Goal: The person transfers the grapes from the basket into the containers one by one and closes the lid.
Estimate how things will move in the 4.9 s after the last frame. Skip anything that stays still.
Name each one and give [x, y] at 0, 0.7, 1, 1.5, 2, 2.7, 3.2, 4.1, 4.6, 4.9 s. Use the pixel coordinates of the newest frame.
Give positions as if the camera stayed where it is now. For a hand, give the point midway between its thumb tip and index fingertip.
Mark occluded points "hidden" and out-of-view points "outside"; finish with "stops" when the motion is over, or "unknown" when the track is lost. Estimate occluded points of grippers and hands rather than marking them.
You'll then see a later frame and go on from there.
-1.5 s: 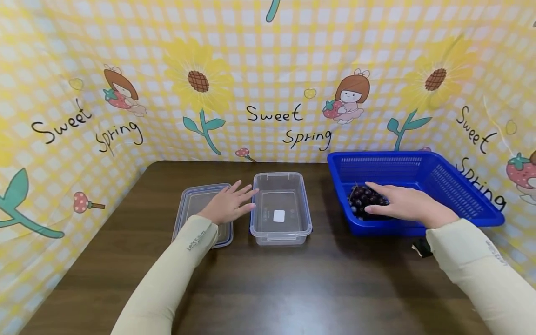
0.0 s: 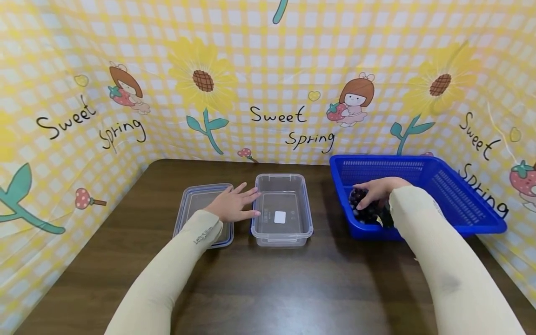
bunch of dark grapes: [361, 201] [360, 201] [359, 203] [360, 200] [365, 193] [373, 182] [361, 167] [330, 164] [291, 180] [281, 202]

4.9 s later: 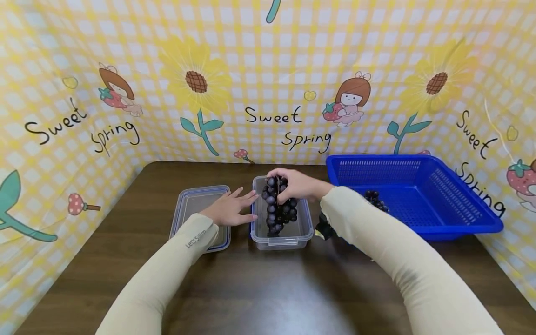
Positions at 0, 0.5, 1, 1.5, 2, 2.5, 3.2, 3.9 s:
right hand: [263, 188] [259, 198] [258, 190] [260, 193] [268, 189] [282, 179] [348, 180] [377, 180]

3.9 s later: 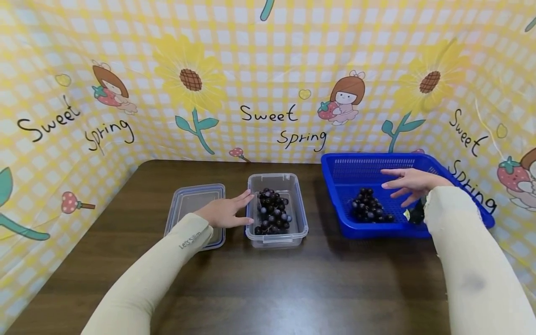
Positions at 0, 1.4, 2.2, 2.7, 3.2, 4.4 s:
bunch of dark grapes: [369, 208] [363, 207] [354, 207] [350, 207] hidden [348, 175]
right hand: [371, 178] [351, 199] [338, 206] [340, 209] unknown

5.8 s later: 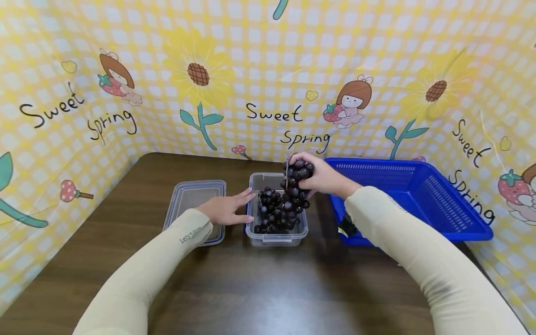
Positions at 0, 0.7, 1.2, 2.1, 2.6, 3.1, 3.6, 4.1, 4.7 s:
bunch of dark grapes: [295, 191] [290, 204] [285, 205] [287, 205] [287, 205] [287, 206] [287, 207] [291, 204] [291, 204]
left hand: [247, 205] [247, 205] [247, 205] [247, 206] [247, 206] [247, 206] [242, 200] [200, 187] [160, 192]
right hand: [286, 174] [281, 192] [277, 192] [279, 190] [282, 182] [279, 183] [277, 176] [248, 183] [213, 208]

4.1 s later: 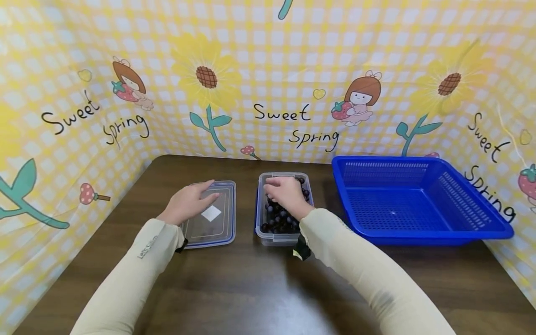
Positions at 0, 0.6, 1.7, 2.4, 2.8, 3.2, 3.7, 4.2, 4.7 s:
clear lid with blue rim: [209, 214] [209, 214] [206, 216] [203, 211] [219, 199] [257, 194] [291, 191] [298, 190] [292, 178]
left hand: [210, 188] [172, 193] [171, 241] [167, 237] [184, 224] [221, 216] [253, 207] [254, 205] [245, 183]
right hand: [256, 183] [223, 208] [231, 229] [226, 227] [243, 215] [278, 216] [314, 215] [317, 189] [318, 172]

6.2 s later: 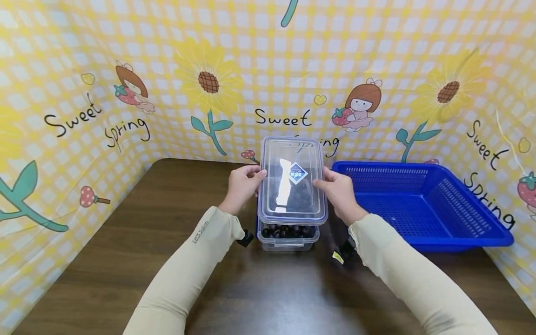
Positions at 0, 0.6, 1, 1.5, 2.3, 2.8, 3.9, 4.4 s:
clear lid with blue rim: [293, 180] [290, 196] [289, 200] [288, 203] [288, 205] [288, 205] [273, 207] [271, 207]
clear plastic container: [287, 218] [287, 218] [287, 218] [287, 218] [287, 218] [287, 215] [274, 215] [272, 216]
left hand: [256, 171] [258, 191] [258, 196] [257, 200] [256, 204] [257, 202] [244, 203] [243, 203]
right hand: [308, 174] [303, 191] [303, 194] [300, 196] [300, 198] [301, 199] [285, 203] [291, 203]

